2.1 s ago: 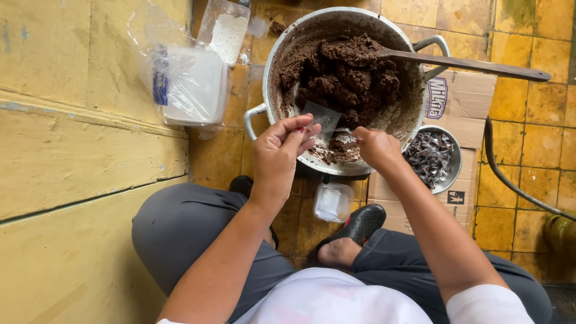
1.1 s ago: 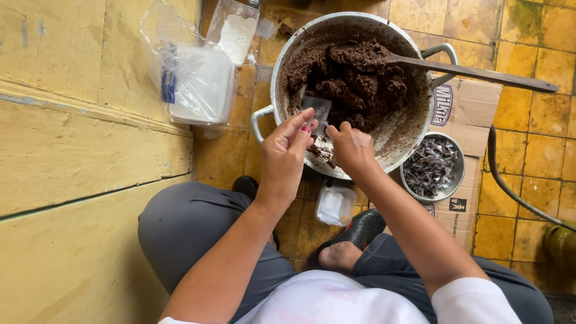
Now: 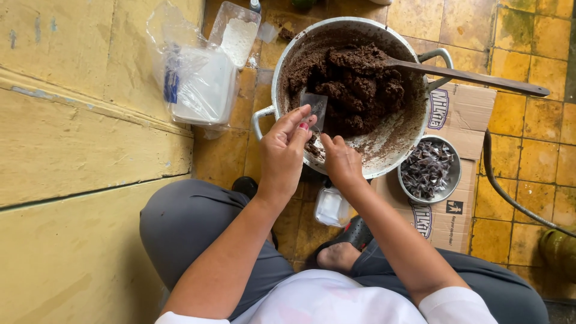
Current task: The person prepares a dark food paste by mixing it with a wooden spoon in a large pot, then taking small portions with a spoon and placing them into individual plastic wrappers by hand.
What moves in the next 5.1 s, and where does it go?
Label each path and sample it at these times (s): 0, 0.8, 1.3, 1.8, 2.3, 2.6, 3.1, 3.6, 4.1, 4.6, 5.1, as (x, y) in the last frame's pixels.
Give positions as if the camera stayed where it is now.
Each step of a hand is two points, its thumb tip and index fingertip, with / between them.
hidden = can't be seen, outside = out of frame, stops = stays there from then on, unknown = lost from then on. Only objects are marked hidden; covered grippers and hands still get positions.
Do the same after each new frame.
small metal spoon: hidden (348, 129) (351, 132) (345, 139) (346, 146) (365, 137) (362, 137) (383, 157) stops
small clear plastic wrapper: (313, 110) (311, 114) (327, 124) (322, 128) (324, 131) (328, 131) (327, 133) (335, 143) (344, 159) (343, 166) (337, 169)
left hand: (305, 128)/(311, 108) (307, 130)/(310, 107) (319, 137)/(317, 118) (322, 142)/(317, 115) (318, 145)/(316, 117) (318, 144)/(315, 116) (318, 146)/(315, 116) (328, 156)/(321, 127) (337, 156)/(337, 147) (331, 161)/(336, 158) (330, 161)/(336, 158)
right hand: (335, 154)/(323, 142) (367, 156)/(357, 142) (362, 163)/(356, 147) (354, 171)/(353, 156) (352, 173)/(351, 159) (372, 167)/(371, 152) (369, 166)/(365, 151) (362, 158)/(355, 150) (354, 166)/(354, 156) (355, 174)/(350, 158) (346, 176)/(340, 157)

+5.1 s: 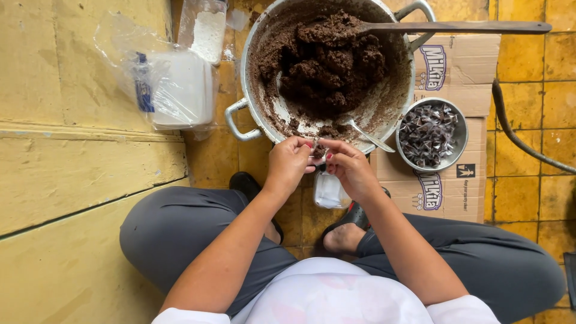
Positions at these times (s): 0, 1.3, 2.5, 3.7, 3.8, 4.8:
small clear plastic wrapper: (319, 153) (324, 148) (338, 177) (336, 165) (338, 163) (396, 172)
left hand: (308, 147)/(315, 143) (315, 150)/(320, 133) (333, 175)/(334, 168) (337, 173)/(338, 151) (337, 172)/(337, 151) (387, 174)/(389, 151)
right hand: (329, 160)/(321, 140) (336, 154)/(326, 137) (347, 165)/(343, 166) (350, 177)/(354, 169) (351, 174)/(355, 168) (408, 186)/(418, 185)

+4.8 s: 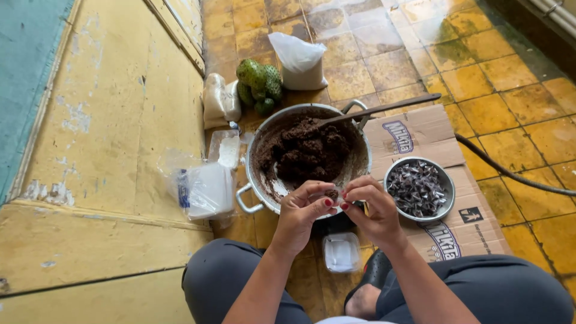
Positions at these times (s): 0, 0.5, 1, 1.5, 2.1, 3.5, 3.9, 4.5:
small clear plastic wrapper: (334, 196) (344, 198) (346, 199) (342, 200) (347, 202) (333, 194) (342, 205) (343, 209)
left hand: (330, 199)/(331, 186) (341, 201)/(342, 187) (341, 200)/(342, 190) (336, 201)/(339, 195) (342, 200)/(347, 193) (325, 186)/(338, 181) (333, 197)/(342, 189) (337, 198)/(341, 198)
right hand: (341, 203)/(346, 200) (352, 204)/(356, 203) (354, 204)/(357, 202) (351, 199)/(344, 175) (359, 198)/(335, 177) (333, 199)/(338, 188) (349, 199)/(347, 195) (349, 198)/(348, 202)

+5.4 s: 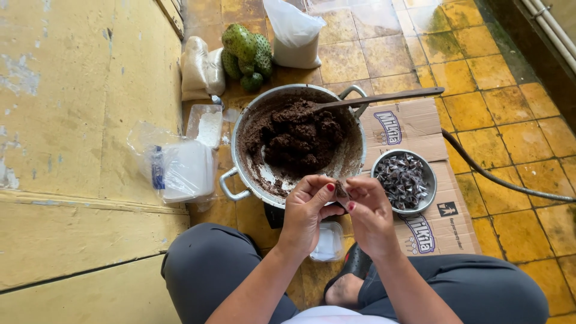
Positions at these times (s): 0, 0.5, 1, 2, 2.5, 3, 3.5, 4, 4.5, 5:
left hand: (331, 184)/(332, 183) (330, 187)/(333, 182) (337, 190)/(339, 186) (333, 188)/(337, 184) (331, 203)/(336, 183) (334, 194)/(337, 185) (326, 189)/(334, 188) (327, 190)/(334, 187) (329, 198)/(332, 191) (332, 200)/(333, 196)
right hand: (349, 201)/(351, 185) (347, 197)/(345, 183) (350, 196)/(349, 188) (370, 180)/(348, 173) (358, 184)/(351, 184) (354, 191)/(348, 189) (346, 193)/(344, 190) (344, 190)/(342, 189) (344, 199)/(342, 195) (349, 201)/(345, 197)

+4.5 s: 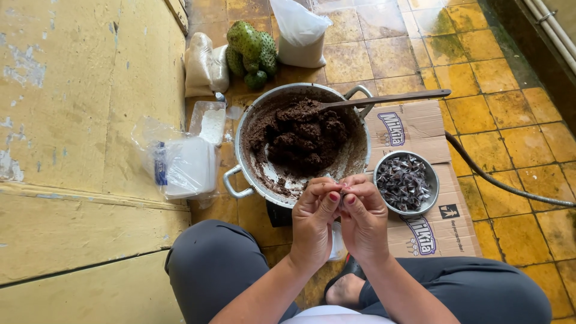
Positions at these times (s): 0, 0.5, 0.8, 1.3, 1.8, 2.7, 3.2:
left hand: (335, 197)/(338, 190) (338, 199)/(340, 196) (335, 197)/(335, 196) (340, 205)/(342, 202) (336, 199)/(338, 198) (321, 180)/(325, 184) (339, 201)/(340, 193)
right hand: (351, 198)/(349, 195) (356, 200)/(352, 197) (353, 201)/(349, 199) (356, 207)/(352, 203) (351, 199)/(348, 199) (347, 185)/(343, 184) (349, 200)/(349, 194)

